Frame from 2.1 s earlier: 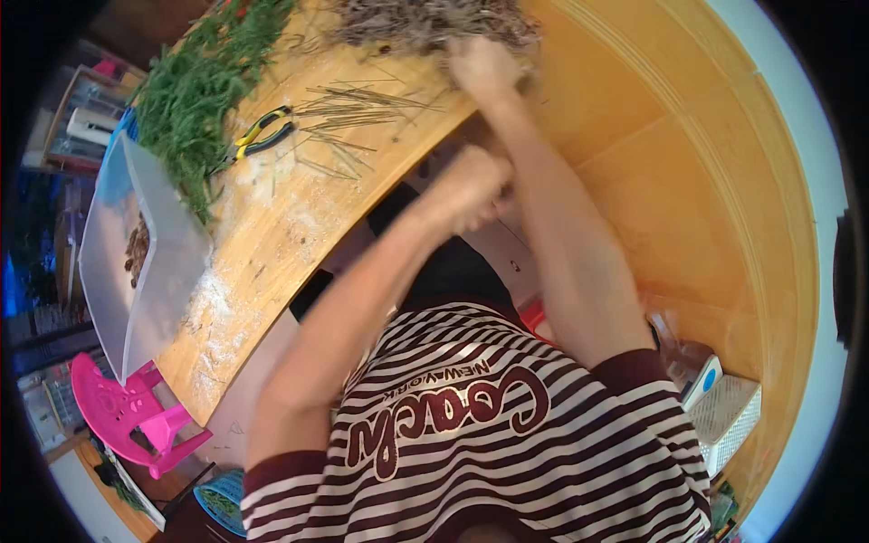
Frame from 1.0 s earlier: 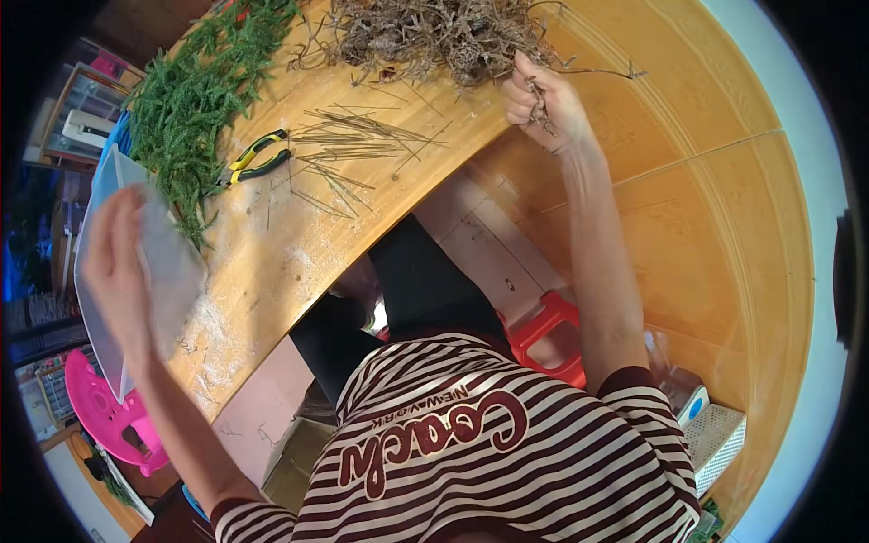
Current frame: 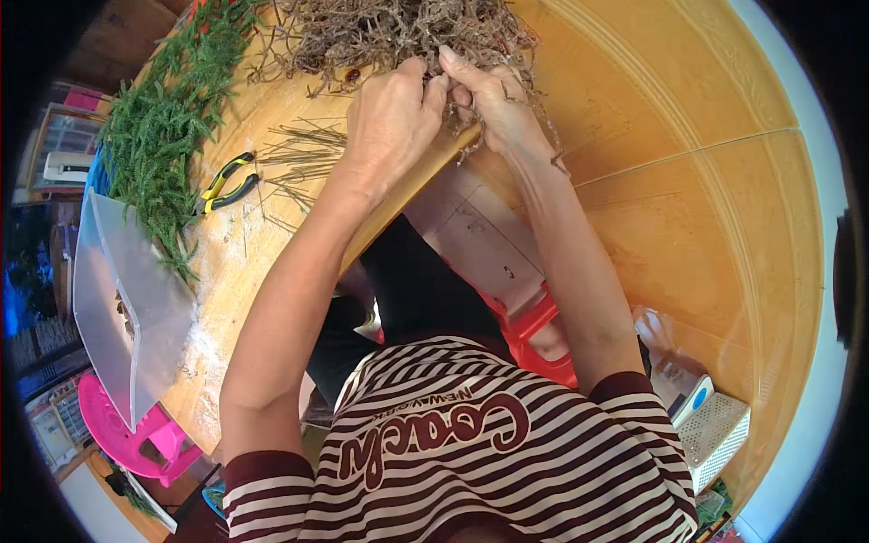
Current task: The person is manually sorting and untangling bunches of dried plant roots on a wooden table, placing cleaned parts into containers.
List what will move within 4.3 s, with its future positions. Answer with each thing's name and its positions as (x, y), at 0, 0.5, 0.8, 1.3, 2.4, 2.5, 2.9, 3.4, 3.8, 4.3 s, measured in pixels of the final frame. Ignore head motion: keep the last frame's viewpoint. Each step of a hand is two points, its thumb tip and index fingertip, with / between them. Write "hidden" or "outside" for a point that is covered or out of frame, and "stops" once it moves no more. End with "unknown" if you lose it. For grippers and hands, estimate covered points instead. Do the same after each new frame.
small brown root bulbs: hidden hidden (426, 90) hidden (422, 92) (414, 101) (427, 108) (416, 94) (418, 116) (443, 123)
left hand: (439, 82)/(416, 91) (448, 107)/(425, 108) (436, 100)/(421, 97) (478, 141)/(465, 132) (423, 62)/(429, 71) (427, 81)/(428, 90) (432, 96)/(436, 110) (424, 69)/(433, 69) (434, 93)/(439, 93) (454, 96)/(456, 105)
right hand: (444, 55)/(448, 93) (429, 65)/(442, 101) (430, 51)/(435, 82) (436, 39)/(441, 61) (470, 47)/(475, 73) (469, 50)/(472, 77) (452, 42)/(446, 60) (457, 54)/(451, 66) (440, 67)/(433, 72) (418, 67)/(424, 83)

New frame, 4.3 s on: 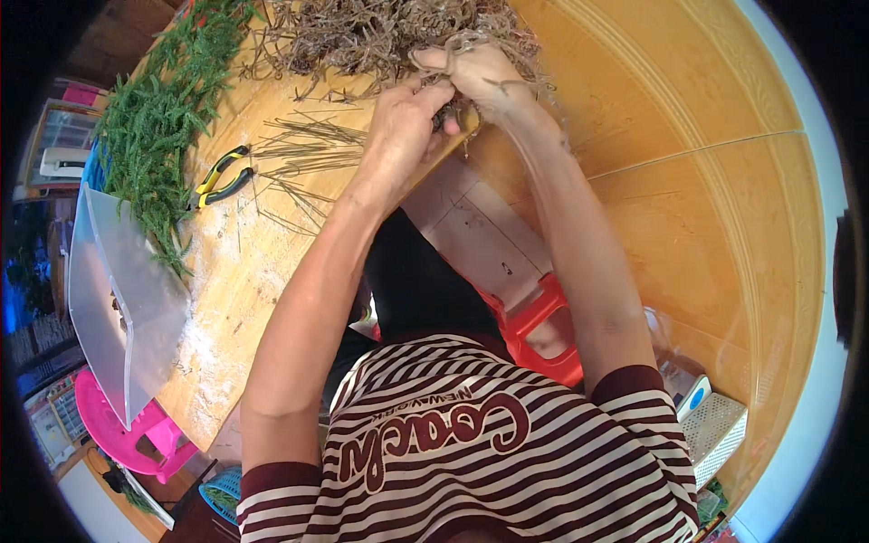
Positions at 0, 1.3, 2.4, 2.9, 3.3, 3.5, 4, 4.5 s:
tangled pile of dried brown roots: (384, 33) (380, 35) (388, 40) (397, 31) (390, 26) (392, 27) (393, 23) (413, 29)
small brown root bulbs: (441, 115) (431, 104) (402, 182) (232, 204) hidden hidden hidden hidden
left hand: (452, 88)/(454, 98) (454, 68)/(451, 97) (426, 163)/(426, 164) (209, 156)/(216, 125) (107, 319)/(98, 309) (72, 305)/(70, 289) (455, 58)/(434, 75) (414, 53)/(416, 68)
right hand: (416, 59)/(422, 76) (426, 41)/(428, 62) (457, 46)/(470, 64) (492, 42)/(476, 46) (467, 63)/(468, 57) (472, 67)/(479, 81) (451, 109)/(472, 114) (525, 145)/(523, 122)

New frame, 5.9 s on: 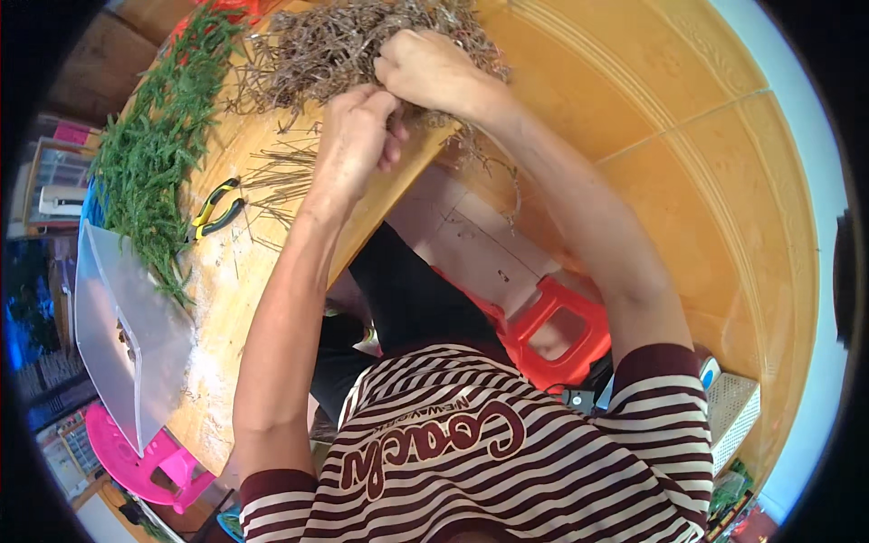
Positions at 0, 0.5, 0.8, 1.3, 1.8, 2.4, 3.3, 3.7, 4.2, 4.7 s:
tangled pile of dried brown roots: (360, 52) (349, 52) (370, 49) (377, 53) (361, 45) (372, 48) (377, 50) (362, 47) (344, 101) (344, 101)
knobby brown root bulb: hidden hidden hidden hidden (506, 74) (494, 78) (501, 137) (504, 169) (533, 192) (499, 218)
thin red string: hidden hidden hidden hidden hidden hidden hidden (473, 147) (551, 179) (482, 195)
left hand: (394, 95)/(401, 110) (436, 160)/(438, 164) (380, 158)/(393, 156) (418, 127)/(409, 156) (472, 44)/(470, 42) (474, 73)/(480, 65) (456, 74)/(456, 67) (446, 58)/(448, 45) (489, 203)/(497, 187) (490, 218)/(497, 214)
right hand: (379, 65)/(393, 70) (368, 49)/(395, 62) (493, 37)/(508, 66) (493, 83)/(497, 80) (489, 79)/(498, 78) (493, 88)/(502, 100) (502, 109)/(508, 137) (501, 180)/(507, 177) (539, 205)/(541, 205) (506, 238)/(501, 249)

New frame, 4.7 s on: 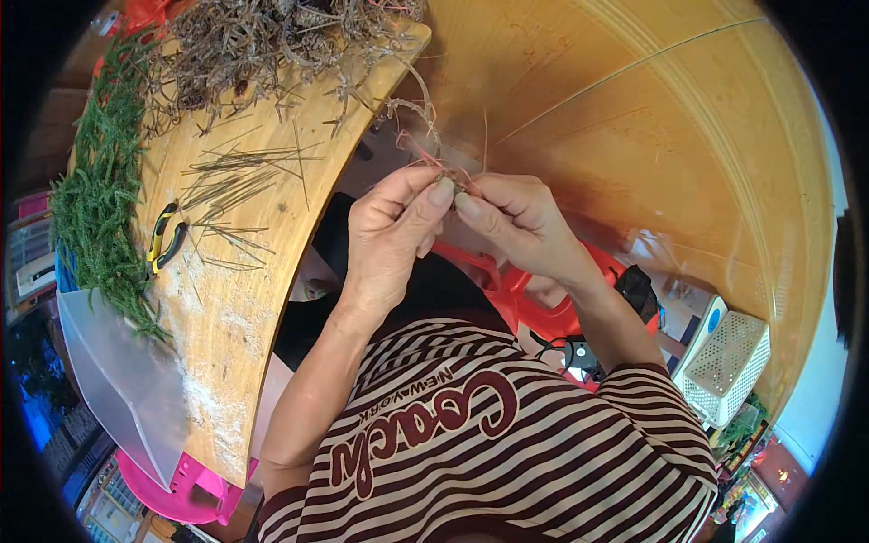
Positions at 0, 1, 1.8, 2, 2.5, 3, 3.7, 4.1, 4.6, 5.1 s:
tangled pile of dried brown roots: (278, 45) (278, 45) (278, 45) (278, 45) (278, 45) (278, 45) (278, 45) (278, 45) (278, 45) (265, 30)
knobby brown root bulb: (455, 183) (418, 240) (394, 234) (399, 239) (425, 246) (419, 245) (430, 279) (389, 281) (392, 300) hidden
thin red string: (429, 159) (435, 226) (484, 204) (542, 160) (487, 188) (434, 217) (485, 211) hidden hidden hidden
left hand: (442, 186)/(453, 177) (409, 233)/(418, 222) (381, 233)/(383, 223) (385, 240)/(392, 225) (412, 247)/(426, 229) (405, 247)/(423, 226) (420, 278)/(438, 270) (375, 271)/(399, 267) (405, 273)/(415, 261) (410, 264)/(425, 251)
right hand: (464, 209)/(463, 218) (448, 194)/(453, 211) (537, 156)/(526, 167) (587, 136)/(576, 135) (409, 211)/(408, 231) (437, 191)/(458, 215) (549, 119)/(537, 155) (537, 175)/(552, 164) (440, 62)/(444, 58) (424, 31)/(430, 24)

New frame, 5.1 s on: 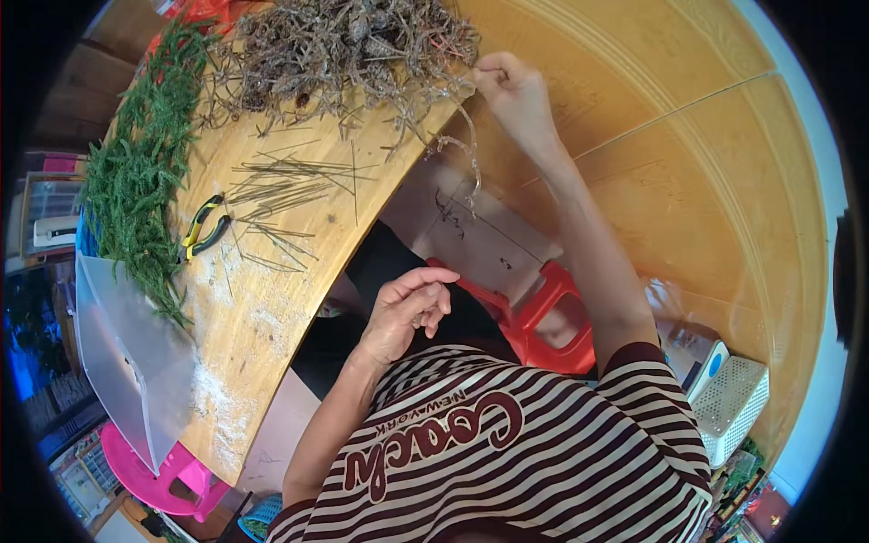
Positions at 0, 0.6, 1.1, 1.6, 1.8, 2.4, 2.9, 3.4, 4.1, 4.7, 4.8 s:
tangled pile of dried brown roots: (342, 52) (335, 39) (356, 41) (346, 35) (356, 32) (311, 52) (321, 51) (327, 43) (336, 49) (333, 59) (332, 60)
small dark root bulb: hidden (475, 68) (471, 84) (465, 108) (472, 75) hidden hidden hidden hidden hidden hidden
left hand: (440, 286)/(454, 277) (432, 69)/(433, 48) (431, 92)/(447, 75) (439, 73)/(450, 55) (435, 92)/(423, 65) (69, 342)/(67, 331) (127, 262)/(120, 240) (366, 58)/(369, 48) (349, 61)/(359, 51) (345, 72)/(353, 53) (350, 72)/(359, 54)
right hand: (472, 75)/(477, 68) (473, 75)/(482, 71) (461, 98)/(470, 110) (475, 113)/(461, 110) (474, 96)/(465, 70) (356, 11)/(386, 7) (379, 2)/(402, 2) (390, 63)/(411, 81) (416, 33)/(403, 43) (398, 54)/(380, 25) (402, 58)/(392, 30)

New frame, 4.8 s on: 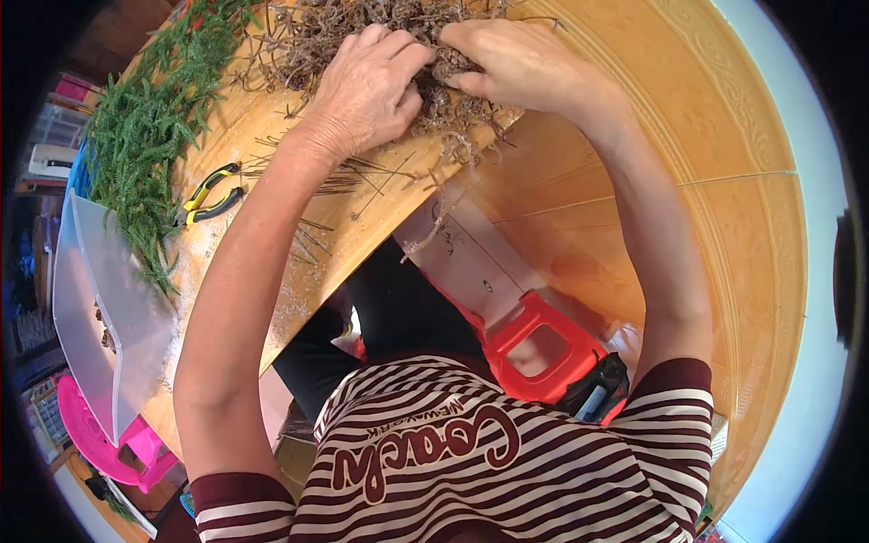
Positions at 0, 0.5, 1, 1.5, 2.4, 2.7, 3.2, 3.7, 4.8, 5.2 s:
tangled pile of dried brown roots: (394, 57) (401, 56) (419, 61) (385, 52) (408, 60) (396, 53) (401, 48) (413, 49) (405, 57) (404, 59)
round brown root bulb: (449, 62) (447, 84) (541, 70) (356, 119) hidden hidden hidden hidden hidden hidden
left hand: (406, 74)/(421, 58) (410, 87)/(429, 79) (411, 39)/(418, 34) (339, 76)/(365, 88) (396, 26)/(407, 1) (407, 34)/(412, 17) (417, 46)/(420, 40) (436, 49)/(446, 41) (426, 41)/(435, 41) (410, 36)/(421, 22)
right hand: (463, 75)/(461, 45) (449, 103)/(471, 98) (496, 73)/(492, 74) outside (477, 31)/(448, 22) (463, 28)/(453, 14) (448, 51)/(465, 42) (466, 56)/(484, 76) (460, 57)/(468, 32) (449, 58)/(475, 56)

